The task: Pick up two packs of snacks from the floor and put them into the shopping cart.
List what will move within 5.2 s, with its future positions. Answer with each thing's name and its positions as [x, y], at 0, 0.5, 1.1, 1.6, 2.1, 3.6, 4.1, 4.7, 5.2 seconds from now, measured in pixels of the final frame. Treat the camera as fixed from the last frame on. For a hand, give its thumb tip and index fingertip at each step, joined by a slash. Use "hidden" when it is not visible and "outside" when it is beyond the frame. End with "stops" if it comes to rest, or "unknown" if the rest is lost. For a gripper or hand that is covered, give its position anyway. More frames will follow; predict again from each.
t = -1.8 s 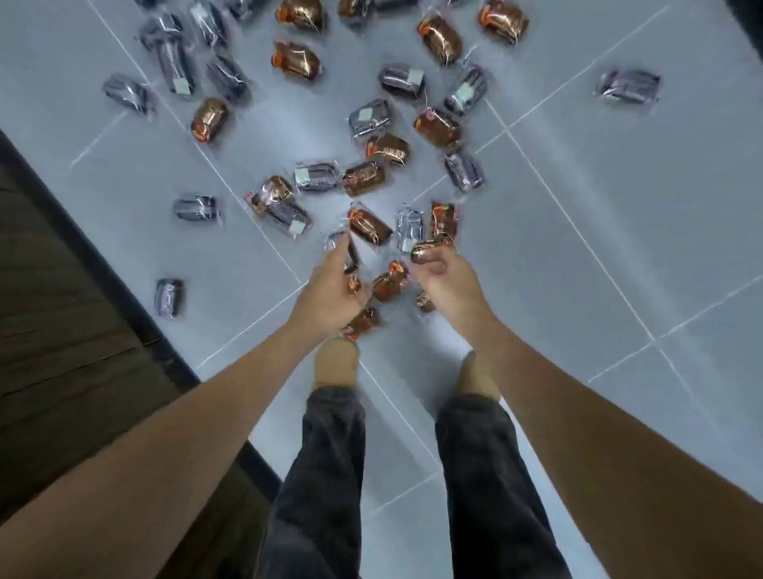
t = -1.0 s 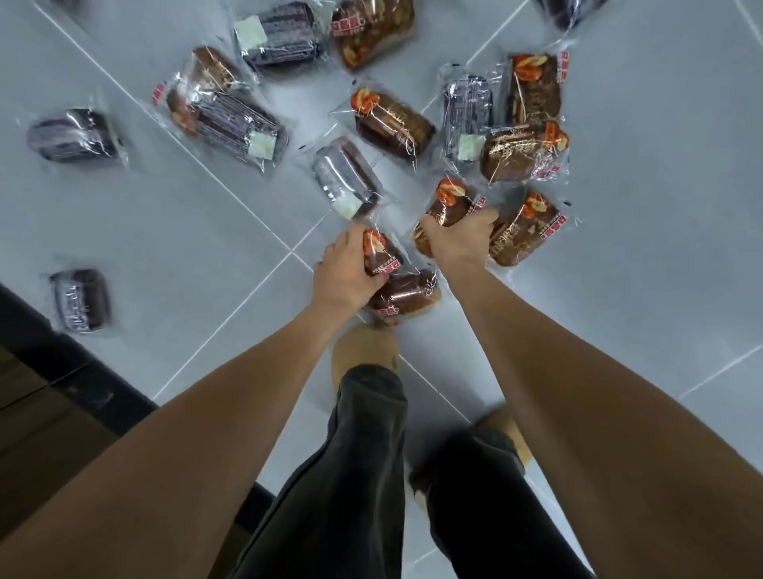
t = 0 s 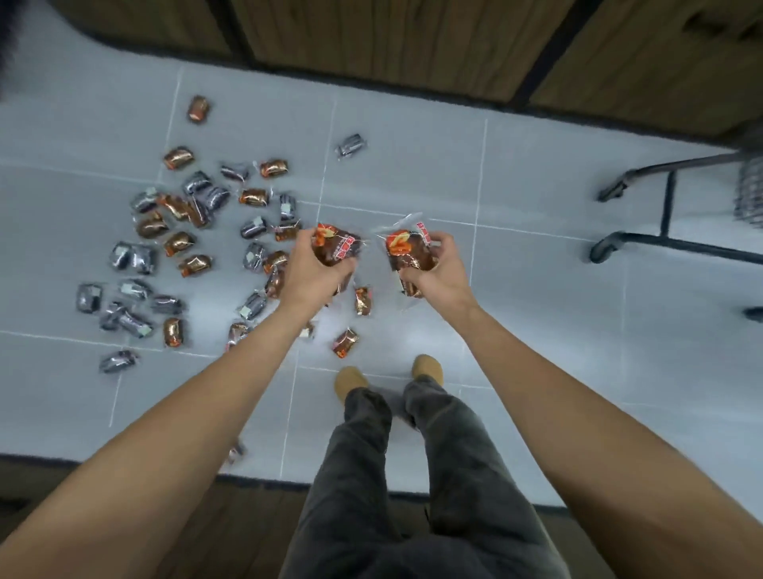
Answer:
brown snack pack with orange label: [335, 245] [692, 182] outside outside outside outside hidden hidden hidden
brown snack pack with orange label: [409, 253] outside outside outside outside outside outside hidden hidden
left hand: [357, 261]/[329, 235] [698, 201]/[672, 152] outside outside outside outside outside outside outside
right hand: [401, 275]/[421, 237] outside outside outside outside outside outside outside outside

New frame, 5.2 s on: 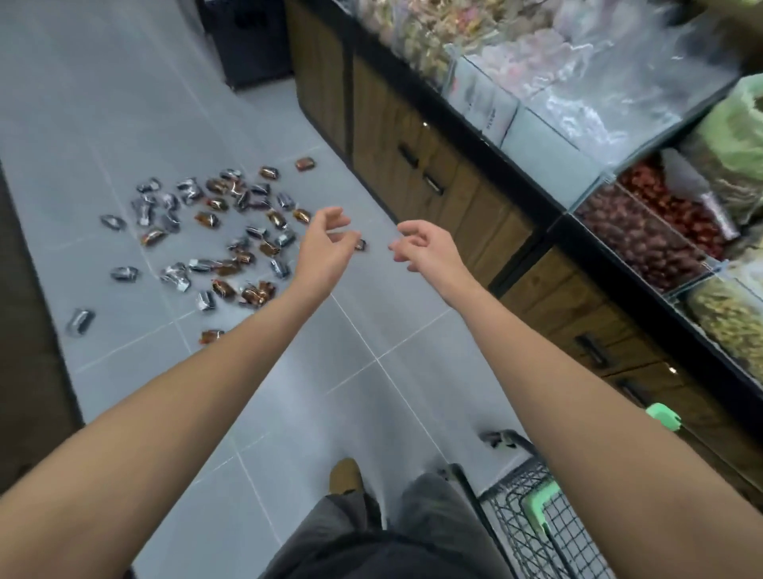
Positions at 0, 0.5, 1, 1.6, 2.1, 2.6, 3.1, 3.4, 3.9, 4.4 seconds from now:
brown snack pack with gold lettering: [212, 337] [212, 337] [212, 337] [212, 337] [212, 337] [221, 338] [207, 311] [196, 271] [191, 231] [236, 330]
brown snack pack with orange label: [256, 325] [256, 325] [256, 325] [256, 325] [256, 325] [259, 324] [246, 311] [237, 285] [218, 271] [221, 415]
left hand: [354, 233]/[343, 213] [216, 205]/[211, 193] [195, 192]/[190, 182] [158, 244]/[160, 231] [199, 313]/[202, 303] [219, 344]/[225, 326] [207, 317]/[206, 303] [197, 279]/[197, 265] [191, 243]/[199, 227] [229, 346]/[256, 319]
right hand: [395, 246]/[397, 232] [259, 203]/[260, 190] [228, 180]/[229, 174] [186, 229]/[190, 223] [222, 304]/[234, 305] [250, 319]/[269, 326] [238, 309]/[253, 311] [227, 284]/[245, 283] [205, 271]/[229, 272] [210, 404]/[231, 421]

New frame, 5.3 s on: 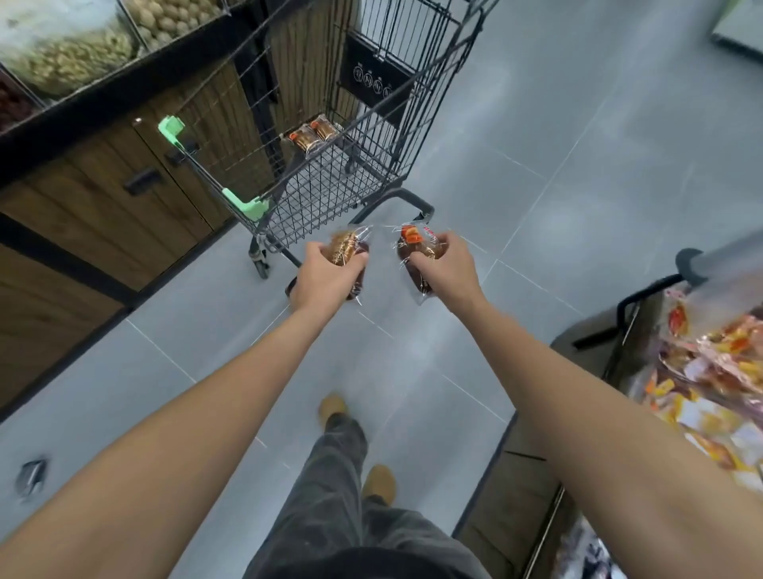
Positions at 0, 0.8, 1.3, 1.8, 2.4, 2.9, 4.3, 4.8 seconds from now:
brown snack pack with gold lettering: [348, 254] [277, 83] [276, 100] [270, 142] [267, 161] stops
brown snack pack with orange label: [420, 252] [335, 81] [318, 86] [296, 131] [284, 147] stops
left hand: [367, 252]/[333, 251] [292, 77]/[270, 85] [288, 90]/[270, 105] [279, 135]/[262, 148] [272, 153]/[252, 168] [256, 129]/[233, 135] outside outside
right hand: [412, 256]/[424, 245] [327, 82]/[336, 75] [311, 87]/[319, 79] [288, 130]/[294, 127] [277, 144]/[283, 140] [257, 118]/[259, 114] outside outside

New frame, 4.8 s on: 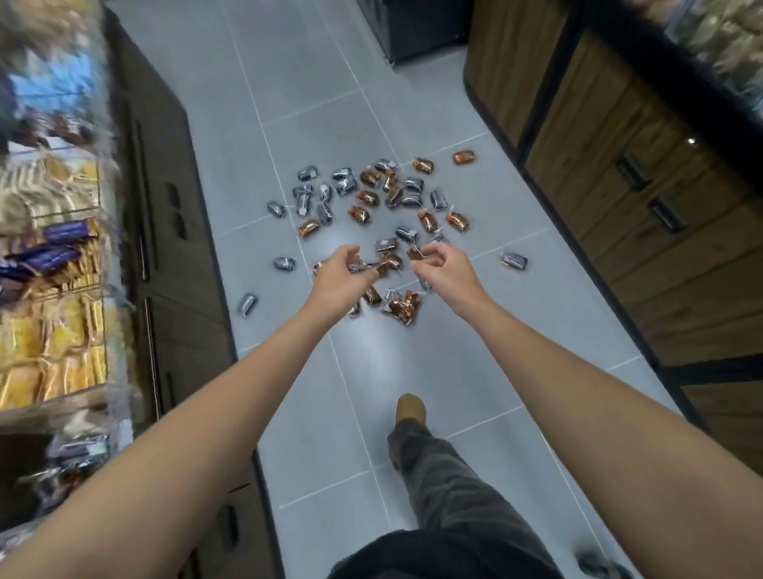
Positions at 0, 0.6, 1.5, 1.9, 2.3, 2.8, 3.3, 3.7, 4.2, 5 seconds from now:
dark snack pack with white print: [354, 309] [354, 309] [354, 309] [357, 302] [346, 290] [345, 228] [385, 205] [476, 305] outside outside
brown snack pack with orange label: [372, 295] [372, 295] [372, 295] [369, 290] [366, 277] [375, 238] [405, 232] [484, 395] outside hidden
left hand: [375, 269]/[359, 246] [323, 215]/[317, 207] [356, 292]/[337, 287] [361, 295]/[345, 294] [348, 284]/[332, 282] [343, 219]/[330, 209] [378, 198]/[378, 175] [464, 316]/[485, 279] outside unknown
right hand: [409, 263]/[416, 252] [364, 216]/[371, 210] [361, 289]/[372, 279] [360, 293]/[370, 281] [354, 276]/[365, 269] [360, 229]/[384, 226] [388, 219]/[409, 217] [462, 365]/[517, 399] outside unknown

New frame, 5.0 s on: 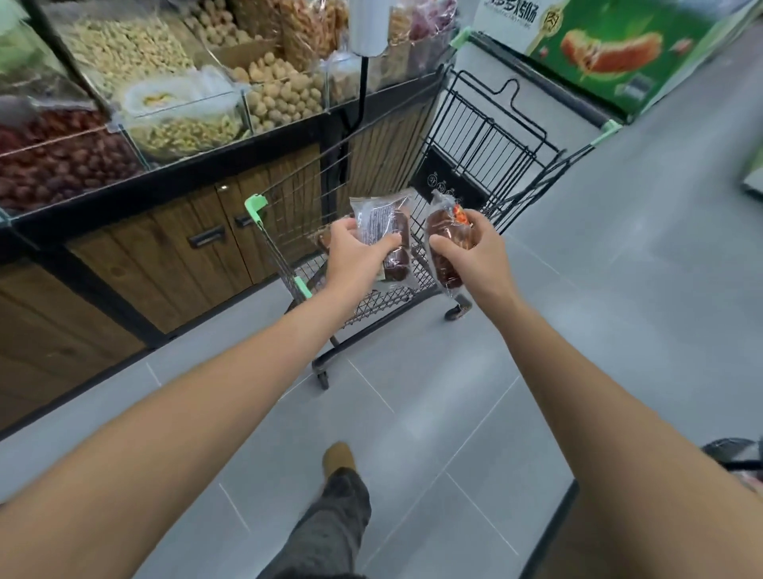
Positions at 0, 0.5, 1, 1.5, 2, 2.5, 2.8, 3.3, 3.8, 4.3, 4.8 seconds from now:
dark snack pack with white print: [383, 236] [379, 169] [377, 180] [381, 230] [388, 241] stops
brown snack pack with orange label: [448, 240] [446, 161] [413, 172] [404, 216] [404, 228] [405, 239] stops
left hand: [399, 232]/[360, 218] [392, 170]/[362, 161] [386, 178]/[362, 176] [388, 223]/[365, 228] [391, 241]/[373, 243] [377, 213]/[363, 213] [338, 192]/[315, 194] [194, 263]/[160, 280] outside outside outside
right hand: [431, 239]/[448, 216] [432, 162]/[446, 148] [404, 177]/[409, 169] [395, 220]/[402, 215] [399, 234]/[405, 226] [385, 205]/[386, 200] [355, 183]/[351, 175] [218, 243]/[204, 235] outside outside outside

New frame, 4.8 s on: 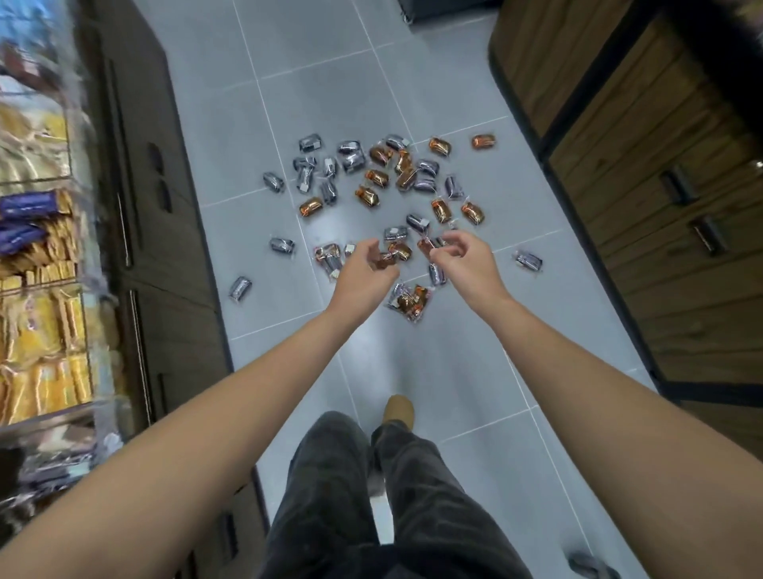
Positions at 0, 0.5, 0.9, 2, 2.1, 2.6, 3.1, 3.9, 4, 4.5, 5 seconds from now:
dark snack pack with white print: [398, 296] [398, 296] [398, 296] [404, 296] [405, 300] [417, 305] [497, 267] [730, 474] outside outside outside
brown snack pack with gold lettering: [410, 306] [410, 306] [410, 306] [418, 313] [420, 314] [442, 321] [527, 308] outside outside outside outside
left hand: [396, 266]/[380, 242] [405, 252]/[403, 238] [408, 278]/[401, 270] [407, 303]/[398, 286] [407, 304]/[399, 293] [417, 308]/[414, 299] [500, 271]/[500, 260] [729, 483]/[740, 467] outside outside outside
right hand: [431, 251]/[436, 236] [433, 251]/[438, 244] [411, 285]/[423, 278] [413, 317]/[428, 312] [414, 317]/[428, 313] [436, 320]/[446, 322] [516, 307]/[529, 310] outside outside outside outside

